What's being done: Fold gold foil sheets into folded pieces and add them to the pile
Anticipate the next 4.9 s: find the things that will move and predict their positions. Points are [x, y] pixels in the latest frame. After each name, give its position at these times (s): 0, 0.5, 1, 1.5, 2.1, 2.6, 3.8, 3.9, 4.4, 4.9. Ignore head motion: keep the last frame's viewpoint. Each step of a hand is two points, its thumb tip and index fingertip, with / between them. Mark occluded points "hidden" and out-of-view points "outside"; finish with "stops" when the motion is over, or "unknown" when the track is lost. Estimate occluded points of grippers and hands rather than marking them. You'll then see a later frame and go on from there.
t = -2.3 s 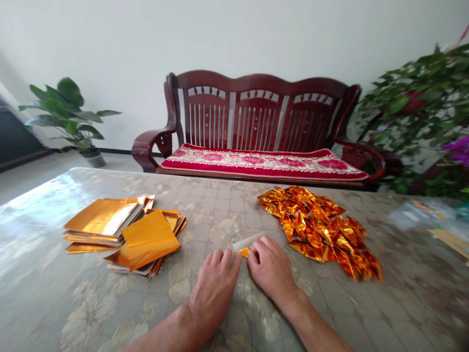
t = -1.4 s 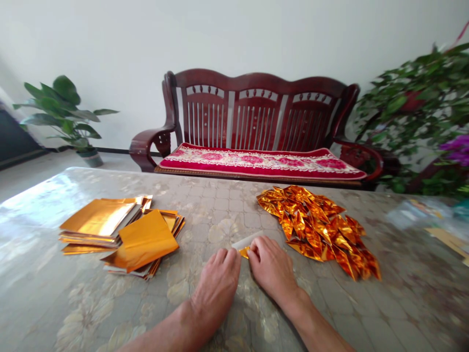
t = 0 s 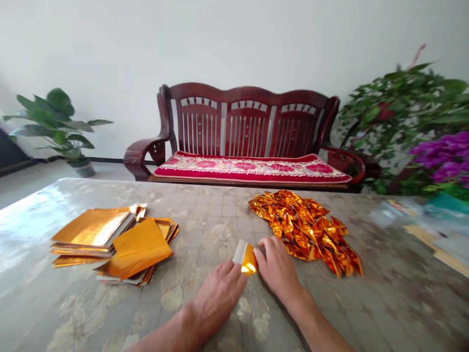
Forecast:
gold foil sheet: [247, 259] [243, 259] [244, 265] [246, 267] [245, 268] [244, 268] [245, 278] [245, 278] [245, 279] [245, 283]
left hand: [240, 288]/[241, 288] [241, 275]/[245, 269] [241, 286]/[246, 276] [243, 288]/[248, 279] [245, 285]/[248, 274] [245, 284]/[247, 274] [245, 289]/[242, 270] stops
right hand: [259, 249]/[260, 247] [251, 247]/[252, 245] [250, 247]/[248, 243] [250, 249]/[249, 253] [248, 254]/[247, 256] [247, 254]/[246, 259] [245, 259]/[239, 259] [245, 259]/[239, 259] [244, 259]/[240, 262] [245, 261]/[241, 262]

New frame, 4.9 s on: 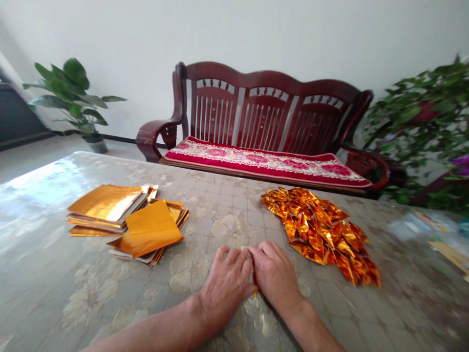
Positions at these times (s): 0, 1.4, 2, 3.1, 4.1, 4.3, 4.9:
left hand: [255, 282]/[253, 263] [256, 286]/[251, 255] [256, 286]/[250, 259] [256, 286]/[250, 257] [253, 281]/[254, 276] [249, 280]/[252, 279] [248, 281]/[251, 280]
right hand: [255, 255]/[251, 256] [263, 258]/[251, 254] [261, 260]/[254, 265] [263, 259]/[259, 266] [265, 254]/[253, 253] [263, 254]/[252, 253] [260, 255]/[252, 256]

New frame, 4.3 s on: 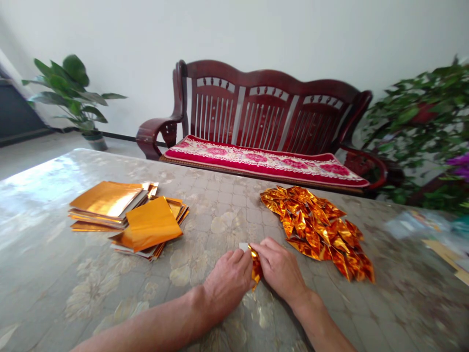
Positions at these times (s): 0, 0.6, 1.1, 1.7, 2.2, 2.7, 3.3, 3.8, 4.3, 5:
gold foil sheet: [255, 265] [256, 265] [256, 267] [256, 268] [256, 269] [257, 267] [254, 263] [250, 259] [246, 267] [241, 258]
left hand: [247, 275]/[250, 274] [247, 276]/[249, 275] [245, 275]/[249, 272] [249, 273]/[250, 271] [251, 275]/[251, 268] [252, 280]/[251, 266] [252, 274]/[250, 261] [245, 262]/[239, 239] [237, 265]/[231, 259] [235, 249]/[233, 250]
right hand: [261, 250]/[250, 249] [258, 250]/[250, 252] [256, 251]/[249, 251] [256, 252]/[249, 252] [254, 250]/[245, 247] [259, 252]/[254, 238] [257, 260]/[256, 244] [255, 254]/[251, 256] [256, 257]/[250, 264] [253, 252]/[247, 247]

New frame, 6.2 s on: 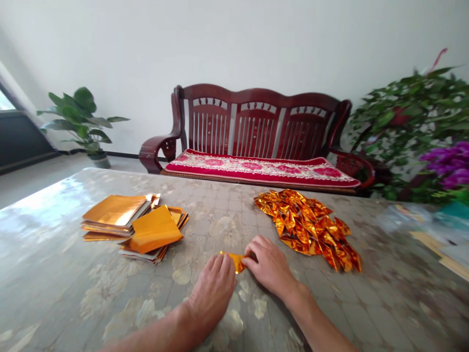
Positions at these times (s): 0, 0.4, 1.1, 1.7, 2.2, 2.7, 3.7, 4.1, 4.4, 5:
gold foil sheet: [235, 262] [235, 261] [235, 244] [234, 244] [237, 249] [238, 255] stops
left hand: [230, 276]/[233, 269] [238, 278]/[235, 272] [235, 242]/[237, 249] [234, 244]/[235, 245] [228, 243]/[230, 244] [239, 249]/[238, 256] [239, 249]/[241, 257] [239, 250]/[240, 261] [240, 248]/[240, 259] [241, 247]/[241, 257]
right hand: [246, 256]/[249, 257] [246, 261]/[243, 253] [248, 243]/[250, 229] [249, 242]/[246, 244] [248, 243]/[245, 246] [244, 248]/[242, 249] [246, 248]/[241, 247] [246, 248]/[243, 256] [250, 241]/[243, 249] [245, 243]/[239, 248]

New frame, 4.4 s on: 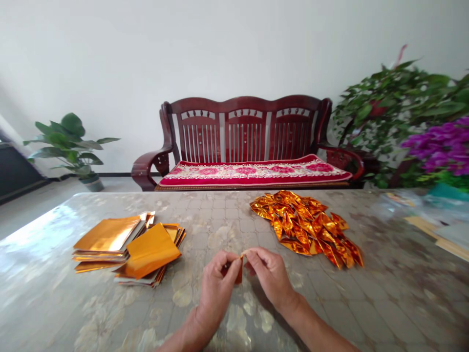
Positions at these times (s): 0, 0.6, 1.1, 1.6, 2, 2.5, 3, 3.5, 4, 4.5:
gold foil sheet: [240, 269] [239, 270] [238, 270] [242, 270] [242, 271] [240, 273] [232, 265] [234, 267] [245, 255] [241, 252]
left hand: [239, 259]/[241, 271] [240, 257]/[241, 268] [238, 259]/[239, 271] [238, 262]/[242, 268] [239, 262]/[243, 270] [238, 261]/[241, 267] [232, 251]/[234, 256] [227, 244]/[227, 250] [234, 249]/[231, 252] [234, 249]/[231, 251]
right hand: [248, 250]/[242, 260] [242, 253]/[237, 258] [240, 257]/[240, 261] [243, 254]/[240, 260] [243, 254]/[242, 262] [242, 255]/[242, 260] [242, 256]/[243, 256] [241, 268]/[226, 252] [243, 253]/[234, 252] [248, 248]/[246, 250]

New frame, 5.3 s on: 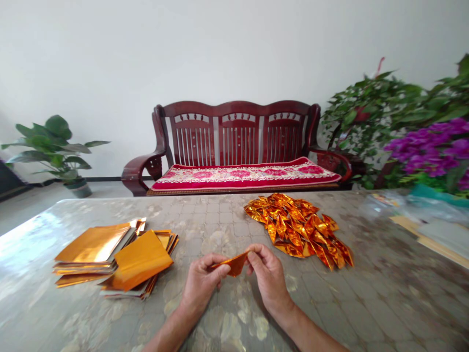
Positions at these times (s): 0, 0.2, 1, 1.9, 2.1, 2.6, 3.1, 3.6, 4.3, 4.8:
left hand: [231, 265]/[230, 265] [228, 264]/[230, 268] [226, 266]/[229, 271] [218, 256]/[218, 250] [217, 254]/[216, 244] [215, 251]/[213, 256] [217, 250]/[216, 253] [218, 254]/[217, 254] [222, 267]/[223, 258] [226, 267]/[225, 255]
right hand: [248, 251]/[246, 253] [249, 249]/[251, 245] [241, 257]/[242, 261] [242, 255]/[244, 257] [241, 255]/[243, 256] [240, 256]/[244, 258] [240, 258]/[242, 264] [236, 264]/[233, 266] [241, 258]/[238, 266] [239, 259]/[236, 266]

